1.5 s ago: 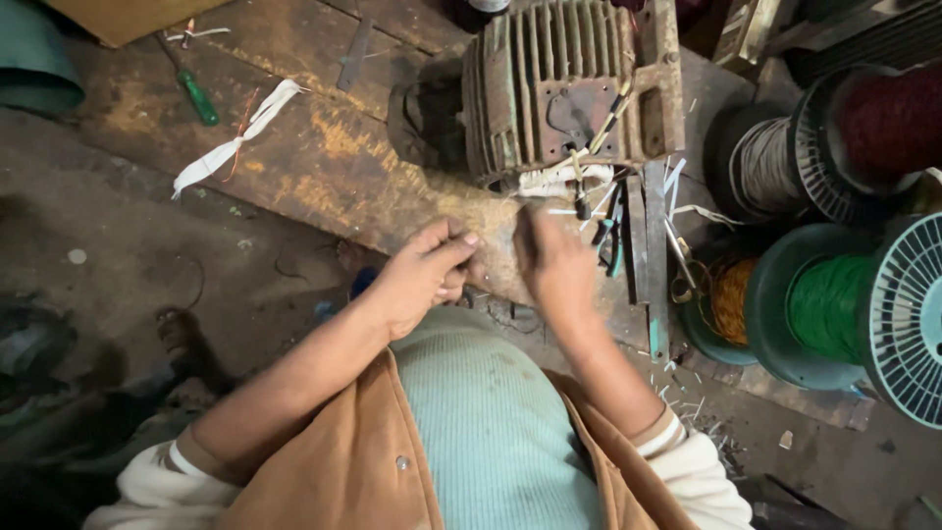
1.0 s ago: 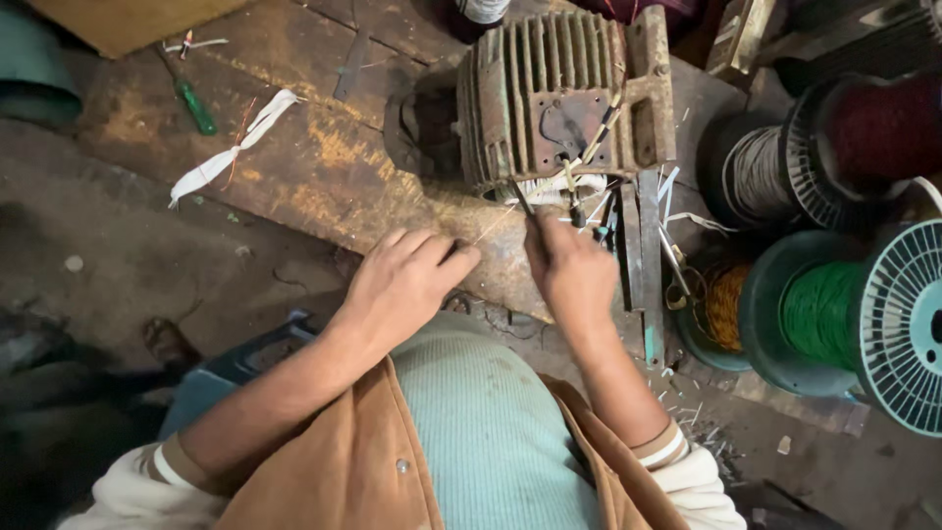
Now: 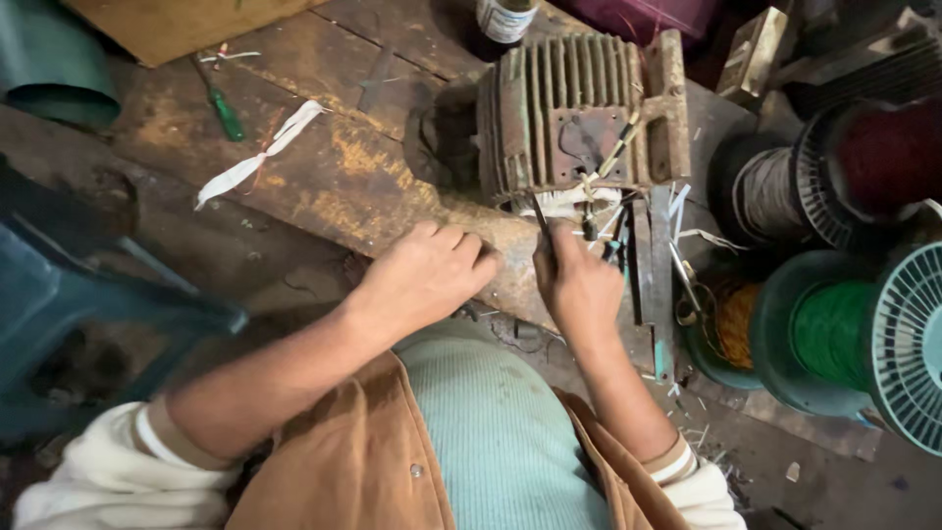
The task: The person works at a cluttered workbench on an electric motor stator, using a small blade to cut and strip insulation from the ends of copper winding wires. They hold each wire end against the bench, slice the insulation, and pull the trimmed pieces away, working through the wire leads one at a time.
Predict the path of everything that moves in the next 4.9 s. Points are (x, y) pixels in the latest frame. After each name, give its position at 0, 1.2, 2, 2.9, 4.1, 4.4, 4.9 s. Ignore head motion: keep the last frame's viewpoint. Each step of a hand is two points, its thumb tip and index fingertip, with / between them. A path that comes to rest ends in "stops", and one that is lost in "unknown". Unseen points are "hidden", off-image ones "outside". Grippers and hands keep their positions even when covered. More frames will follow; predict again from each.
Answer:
small dark knife blade: (542, 221) (620, 239) hidden hidden (605, 246) (549, 245) hidden
copper lead with short cream sleeve: (511, 224) (554, 210) (611, 179) (576, 156) stops
long curved sleeved copper lead: hidden hidden hidden (589, 261) (533, 204) stops
left hand: (472, 271)/(472, 265) (527, 338)/(529, 311) (612, 181)/(616, 152) (600, 270)/(585, 282) (507, 267)/(508, 263) (499, 277)/(508, 265) (500, 287)/(504, 279)
right hand: (536, 255)/(548, 243) (608, 269)/(604, 265) (649, 188)/(655, 185) (575, 324)/(579, 314) (597, 254)/(604, 233) (548, 252)/(558, 251) (563, 266)/(572, 260)

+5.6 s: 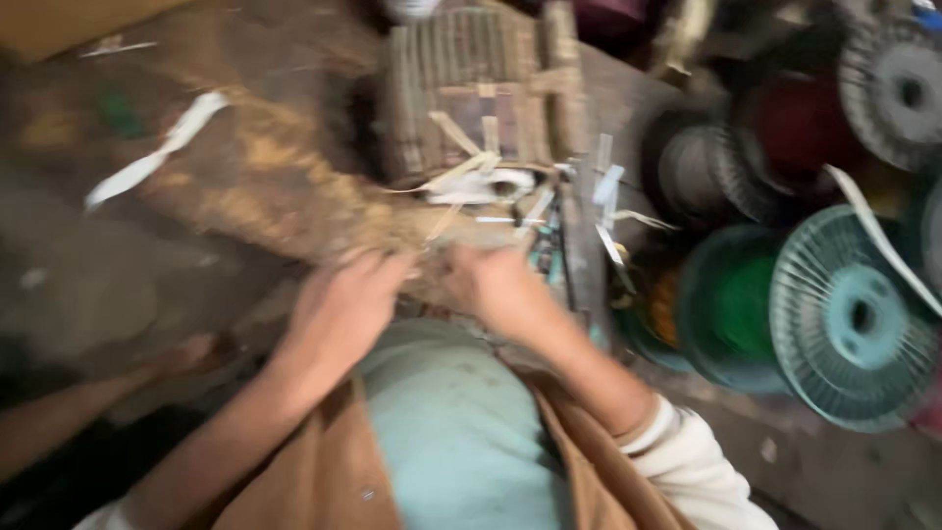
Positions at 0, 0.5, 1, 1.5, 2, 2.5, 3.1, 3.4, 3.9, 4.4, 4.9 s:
small dark knife blade: hidden (429, 259) (469, 199) (438, 247) (468, 198) (475, 217) (471, 213) (488, 245) (464, 274) (468, 260) (491, 232)
left hand: (392, 277)/(404, 262) (414, 274)/(407, 271) (387, 273)/(418, 245) (420, 272)/(419, 260) (397, 264)/(413, 241) (399, 272)/(413, 242) (411, 286)/(422, 260) (412, 291)/(417, 268) (394, 284)/(419, 263) (399, 289)/(416, 264) (406, 291)/(420, 267)
right hand: (445, 278)/(451, 265) (445, 276)/(454, 266) (461, 237)/(476, 238) (453, 271)/(464, 262) (471, 235)/(482, 226) (464, 251)/(465, 239) (470, 259)/(475, 253) (477, 260)/(487, 261) (476, 270)/(472, 252) (472, 259)/(480, 253) (475, 254)/(486, 255)

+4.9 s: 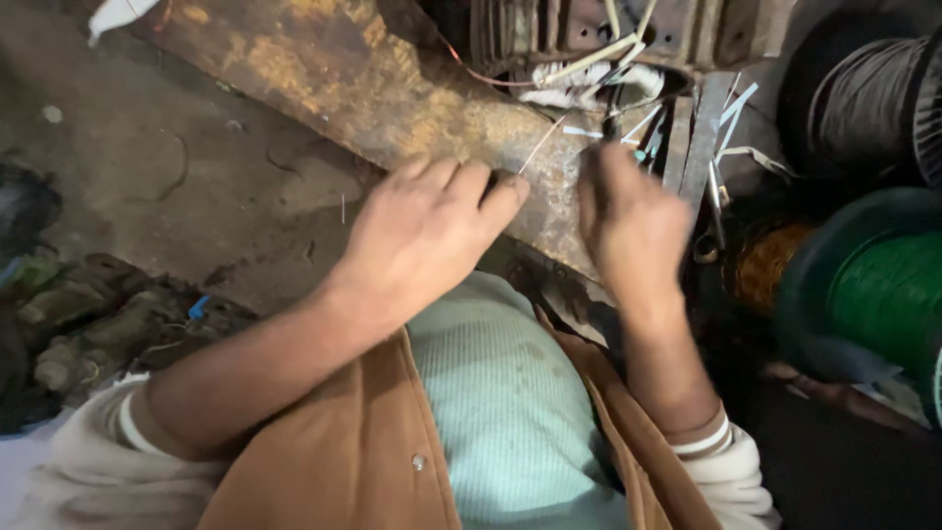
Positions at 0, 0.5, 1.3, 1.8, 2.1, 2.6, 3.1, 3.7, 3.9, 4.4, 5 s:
small dark knife blade: (601, 147) (600, 152) (543, 164) (615, 152) (577, 112) (548, 166) (633, 107) (529, 155) (578, 92) (576, 156) (542, 157)
thin copper winding lead: (542, 144) (530, 137) (537, 141) (556, 145) (535, 127) (541, 124) (554, 108) (551, 109) stops
left hand: (480, 209)/(503, 182) (504, 174)/(502, 172) (486, 204)/(502, 181) (506, 186)/(521, 183) (470, 185)/(502, 161) (473, 204)/(501, 157) (485, 164)/(508, 139) (470, 173)/(496, 140) (478, 172)/(490, 148) (513, 188)/(528, 173) (473, 182)/(510, 152)
right hand: (571, 174)/(586, 177) (591, 181)/(602, 171) (559, 172)/(570, 164) (608, 180)/(617, 170) (566, 176)/(574, 161) (547, 174)/(563, 167) (606, 162)/(620, 155) (548, 165)/(555, 150) (557, 156)/(571, 154) (568, 178)/(578, 161) (545, 169)/(561, 157)

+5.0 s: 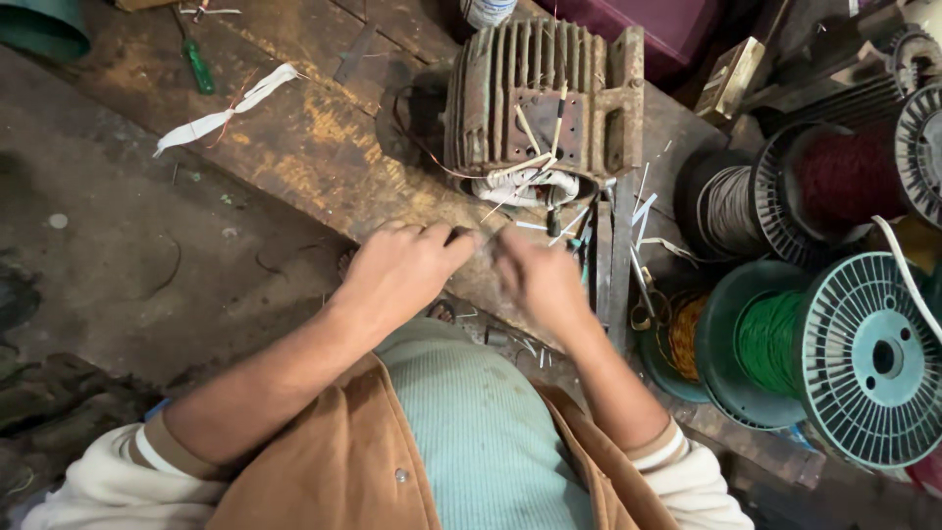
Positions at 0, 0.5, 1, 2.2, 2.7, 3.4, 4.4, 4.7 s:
small dark knife blade: (495, 243) (471, 241) (517, 198) (522, 197) (533, 243) (513, 240) (532, 205) (546, 236)
left hand: (443, 256)/(470, 235) (464, 260)/(468, 246) (444, 251)/(460, 244) (447, 261)/(469, 241) (458, 248)/(479, 230) (458, 264)/(466, 253) (448, 263)/(471, 245) (431, 237)/(441, 236)
right hand: (497, 251)/(509, 243) (496, 267)/(496, 243) (507, 236)/(516, 234) (508, 243)/(513, 232) (531, 232)/(545, 228) (513, 247)/(523, 237) (507, 245)/(515, 238) (529, 248)/(530, 245)

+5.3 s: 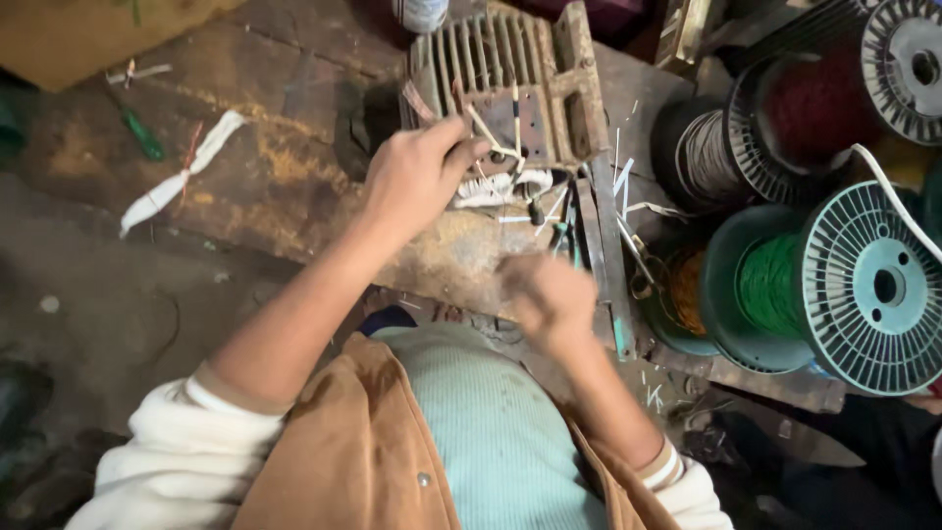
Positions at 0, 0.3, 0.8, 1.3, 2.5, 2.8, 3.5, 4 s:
small dark knife blade: (526, 234) (526, 236) (525, 239) (479, 236) (481, 252) (505, 216) (460, 270) (485, 247)
thin copper winding lead: (477, 211) (476, 213) (475, 215) (456, 222) (447, 215) (471, 220) stops
left hand: (487, 140)/(469, 133) (469, 168)/(446, 176) (426, 254)/(434, 252) (396, 256)/(411, 249) (391, 255)/(407, 240) (416, 263)/(429, 257) (420, 279)/(430, 266) (439, 283)/(444, 262)
right hand: (516, 281)/(504, 267) (462, 334)/(451, 298) (501, 271)/(522, 264) (471, 248)/(476, 231) (471, 261)/(473, 237) (498, 250)/(504, 236) (480, 260)/(484, 249) (487, 253)/(490, 244)

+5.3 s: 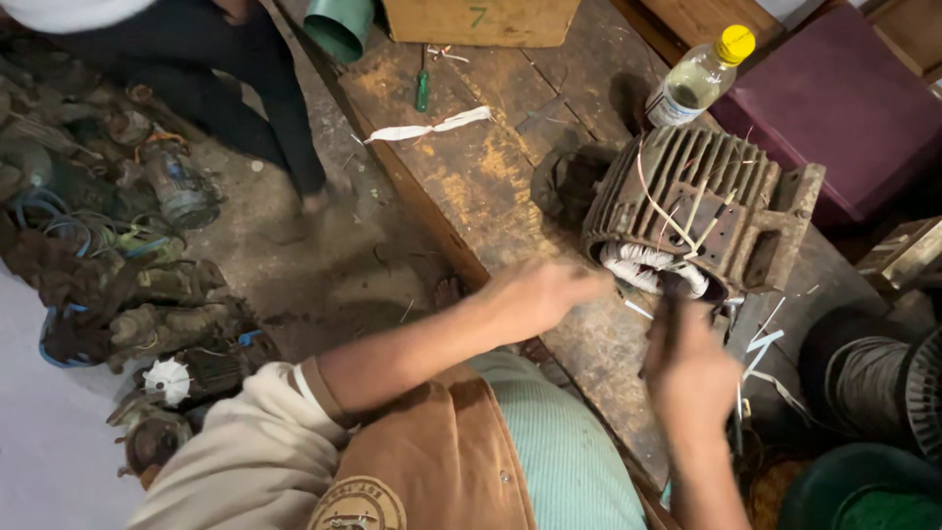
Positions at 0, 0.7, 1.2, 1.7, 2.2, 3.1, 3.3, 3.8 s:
small dark knife blade: (671, 309) (643, 314) (639, 315) (639, 306) (650, 282) (596, 301) (620, 318) (680, 323)
thin copper winding lead: (633, 280) (616, 286) (633, 287) (629, 292) (618, 291) (620, 288) (624, 285) (612, 279)
left hand: (577, 291)/(606, 285) (561, 310)/(583, 297) (572, 309)/(592, 307) (565, 316)/(591, 308) (569, 321)/(578, 311) (564, 311)/(583, 303) (568, 310)/(591, 299) (585, 320)/(599, 313)
right hand: (664, 309)/(674, 301) (625, 333)/(625, 319) (649, 325)/(661, 309) (626, 323)/(640, 313) (633, 323)/(639, 316) (616, 320)/(630, 312) (631, 321)/(637, 313) (663, 326)/(674, 317)

